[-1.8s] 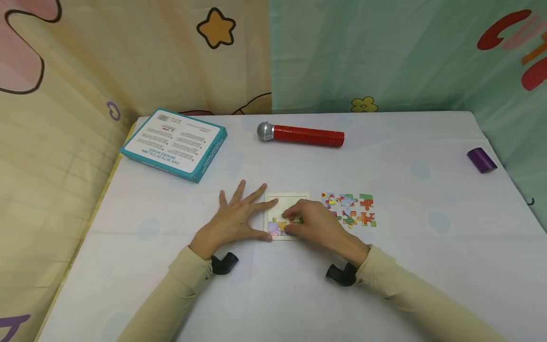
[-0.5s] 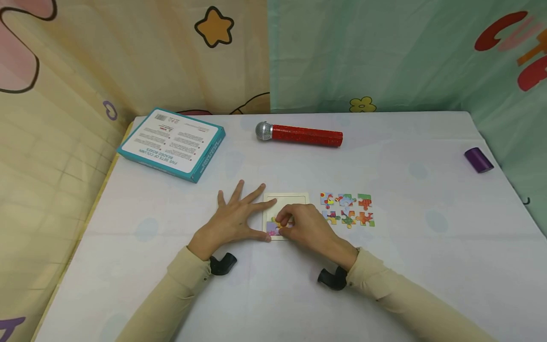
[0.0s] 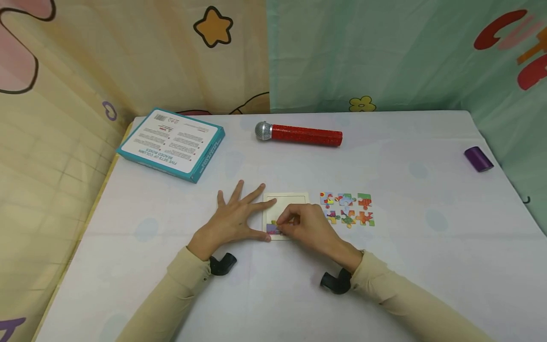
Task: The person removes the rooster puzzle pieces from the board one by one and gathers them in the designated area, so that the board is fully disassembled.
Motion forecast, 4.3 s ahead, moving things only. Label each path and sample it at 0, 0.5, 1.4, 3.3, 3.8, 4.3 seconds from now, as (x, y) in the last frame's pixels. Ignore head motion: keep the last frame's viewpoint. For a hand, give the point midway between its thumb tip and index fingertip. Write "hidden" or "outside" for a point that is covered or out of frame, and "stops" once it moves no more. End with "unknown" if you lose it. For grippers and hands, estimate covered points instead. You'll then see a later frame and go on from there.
purple and pink puzzle piece: (273, 228) (301, 229) (331, 237) hidden hidden hidden
right hand: (277, 227) (306, 227) (337, 234) (291, 229) stops

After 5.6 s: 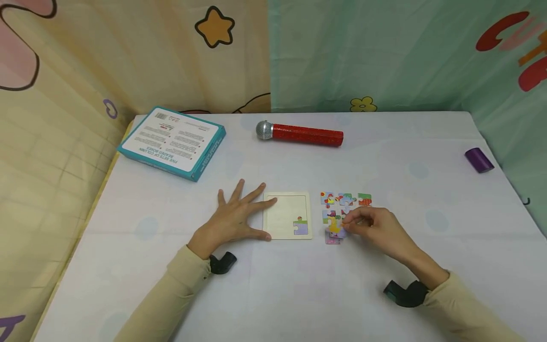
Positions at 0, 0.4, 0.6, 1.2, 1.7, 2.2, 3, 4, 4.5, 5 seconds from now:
yellow and lavender puzzle piece: (336, 228) (350, 236) stops
green and lavender puzzle piece: (301, 227) (301, 227) (301, 227) (301, 227) (301, 227) (301, 227) (301, 228) (351, 234) (371, 238) (371, 237)
right hand: (344, 227) (359, 234) (358, 234) (358, 234) (357, 228) (311, 220) (301, 223) (351, 225) (372, 229) (373, 231)

